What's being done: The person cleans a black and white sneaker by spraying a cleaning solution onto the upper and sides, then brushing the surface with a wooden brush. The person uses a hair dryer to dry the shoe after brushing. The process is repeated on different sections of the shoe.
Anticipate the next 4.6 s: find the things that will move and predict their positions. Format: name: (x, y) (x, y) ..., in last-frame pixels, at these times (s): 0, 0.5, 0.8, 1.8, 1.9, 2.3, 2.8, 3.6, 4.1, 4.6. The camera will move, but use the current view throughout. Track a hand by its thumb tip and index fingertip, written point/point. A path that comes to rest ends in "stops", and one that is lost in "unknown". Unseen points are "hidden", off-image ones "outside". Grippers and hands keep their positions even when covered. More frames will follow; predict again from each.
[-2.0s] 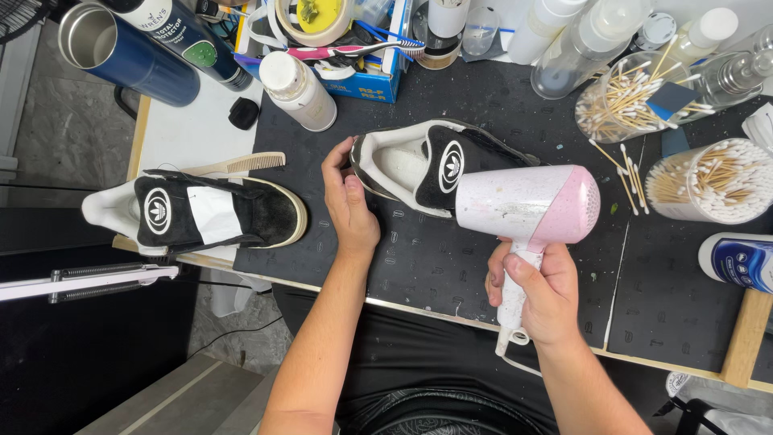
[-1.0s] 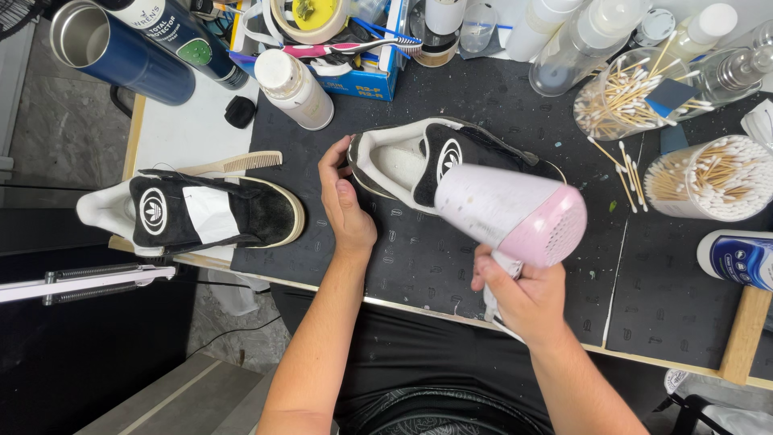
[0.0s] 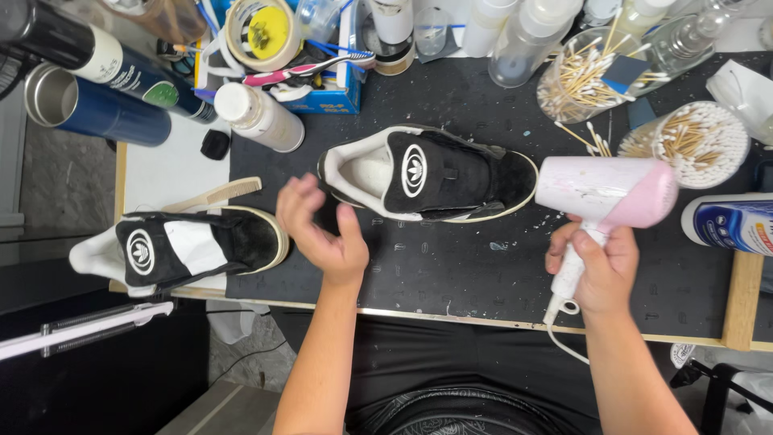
black sneaker with white stripes: (429, 175) (426, 167) (428, 169) (432, 166) (430, 168) (449, 194) (450, 203) (437, 198) (430, 199) (426, 194)
pink and white hair dryer: (604, 195) (626, 192) (621, 205) (757, 344) outside hidden hidden hidden hidden hidden
left hand: (347, 202)/(318, 189) (470, 202)/(468, 148) (471, 199)/(457, 150) (407, 221)/(379, 162) (408, 220)/(384, 160) (416, 208)/(398, 171) (426, 213)/(411, 190) (417, 223)/(396, 197) (296, 231)/(289, 229) (338, 245)/(322, 224)
right hand: (578, 234)/(579, 215) (576, 231)/(587, 214) (590, 247)/(603, 242) (751, 390)/(753, 344) (763, 382)/(770, 336) (711, 329)/(735, 292) (716, 305)/(771, 284) (487, 228)/(523, 159) (480, 244)/(499, 160) (475, 227)/(480, 166)

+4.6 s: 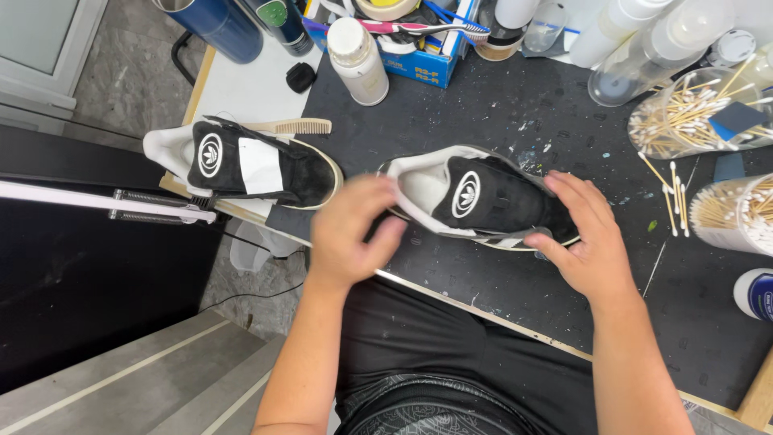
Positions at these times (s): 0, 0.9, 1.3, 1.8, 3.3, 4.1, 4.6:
black sneaker with white stripes: (486, 197) (535, 186) (543, 194) (516, 186) (533, 197) (536, 202) (538, 181)
white spray bottle with blue label: (757, 295) (757, 295) (757, 276) (605, 303) (547, 335) (534, 333) (552, 342)
left hand: (400, 219)/(392, 195) (537, 205)/(536, 163) (543, 209)/(541, 170) (504, 214)/(493, 211) (516, 159)/(516, 152) (516, 171)/(517, 165) (534, 210)/(533, 196)
right hand: (526, 241)/(550, 183) (765, 318)/outside outside (688, 321)/(727, 264) (599, 301)/(586, 250) (596, 291)/(583, 245) (619, 291)/(601, 254)

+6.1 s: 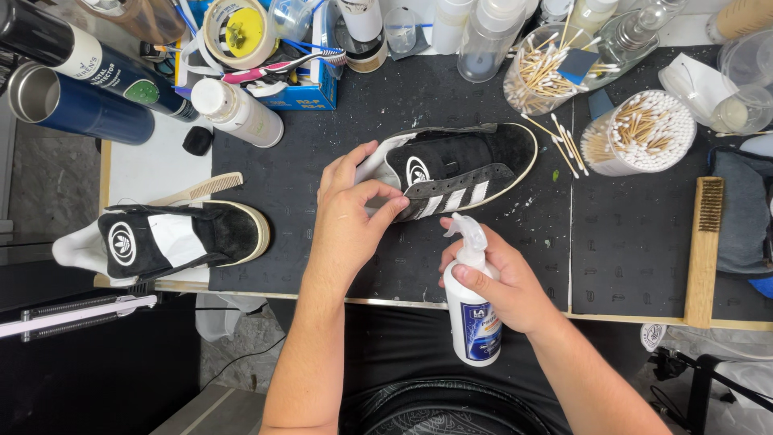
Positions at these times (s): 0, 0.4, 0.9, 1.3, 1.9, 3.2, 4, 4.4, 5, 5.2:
white spray bottle with blue label: (473, 312) (459, 312) (464, 310) (480, 314) (500, 310) (539, 303) (529, 304) (532, 301) (525, 307) (523, 308)
right hand: (457, 270)/(446, 227) (437, 272)/(426, 236) (447, 265)/(438, 231) (462, 266)/(455, 236) (495, 255)/(482, 221) (527, 236)/(507, 205) (526, 236)/(510, 207) (536, 232)/(516, 202) (513, 231)/(502, 216) (511, 236)/(498, 215)

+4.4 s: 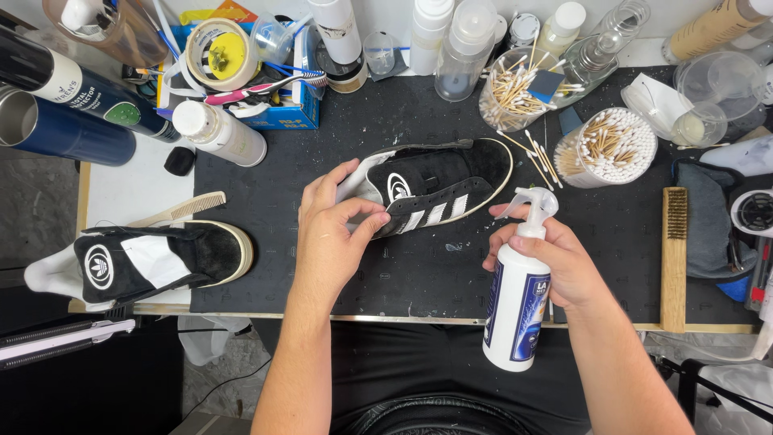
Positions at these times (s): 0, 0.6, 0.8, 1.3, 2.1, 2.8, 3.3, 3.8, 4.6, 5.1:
white spray bottle with blue label: (516, 308) (509, 314) (507, 315) (498, 316) (513, 312) (517, 323) (491, 332) (484, 339) (493, 326) (499, 318)
left hand: (388, 222)/(381, 213) (388, 222)/(379, 212) (388, 223)/(379, 213) (387, 222)/(378, 214) (388, 221)/(380, 213) (388, 220)/(380, 212) (386, 222)/(380, 212) (387, 222)/(379, 212) (394, 239)/(382, 224) (402, 213)/(388, 188)
right hand: (515, 240)/(495, 212) (494, 240)/(483, 226) (492, 246)/(479, 226) (483, 245)/(471, 227) (511, 225)/(498, 217) (510, 239)/(497, 233) (481, 254)/(469, 243) (468, 260)/(458, 252) (500, 251)/(488, 224) (507, 246)/(494, 225)

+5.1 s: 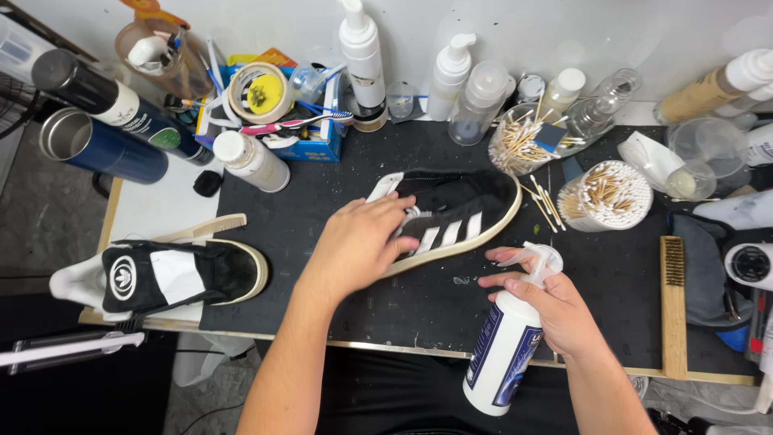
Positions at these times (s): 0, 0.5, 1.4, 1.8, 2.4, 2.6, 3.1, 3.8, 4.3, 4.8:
black sneaker with white stripes: (429, 221) (426, 224) (409, 210) stops
white spray bottle with blue label: (502, 352) (487, 352) (467, 346) (465, 345) (461, 346) (481, 337) (492, 332) (478, 333) (479, 321) (493, 317)
left hand: (415, 244)/(403, 220) (417, 262)/(387, 209) (408, 274)/(372, 207) (408, 276)/(372, 209) stops
right hand: (511, 282)/(499, 261) (469, 295)/(461, 268) (448, 282)/(442, 259) (443, 279)/(435, 263) (440, 278)/(433, 265) (459, 267)/(453, 251) (463, 262)/(457, 249) (445, 266)/(440, 256) (455, 256)/(446, 239) (467, 247)/(459, 237)

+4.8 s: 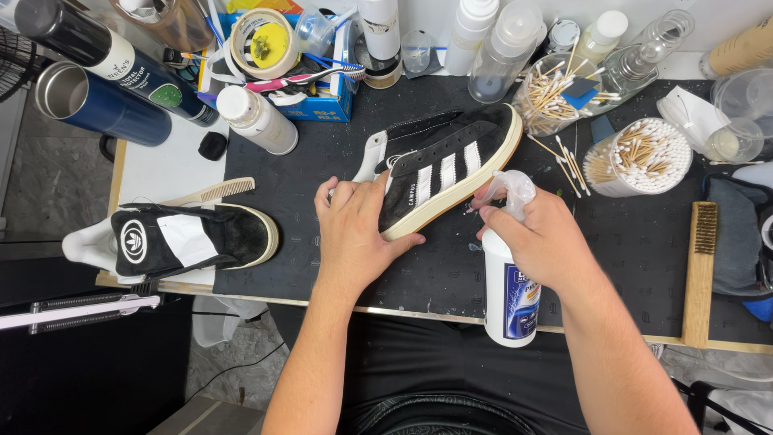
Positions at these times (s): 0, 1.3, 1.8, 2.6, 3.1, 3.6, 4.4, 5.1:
black sneaker with white stripes: (429, 172) (430, 171) (428, 172) (430, 172) (432, 172) (434, 173) (450, 173) (450, 178)
white spray bottle with blue label: (511, 285) (528, 278) (525, 267) (511, 286) (499, 283) (510, 267) (559, 283) (551, 292)
left hand: (423, 247)/(389, 171) (422, 247)/(389, 174) (421, 246)/(390, 173) (423, 247)/(391, 173) (424, 248)/(392, 174) (423, 248)/(396, 175) (440, 230)/(430, 195) (430, 210)/(426, 194)
right hand: (487, 211)/(478, 201) (518, 199)/(510, 188) (527, 185)/(519, 172) (492, 213)/(483, 204) (487, 211)/(476, 190) (528, 185)/(517, 165) (542, 193)/(532, 182) (533, 211)/(531, 192)

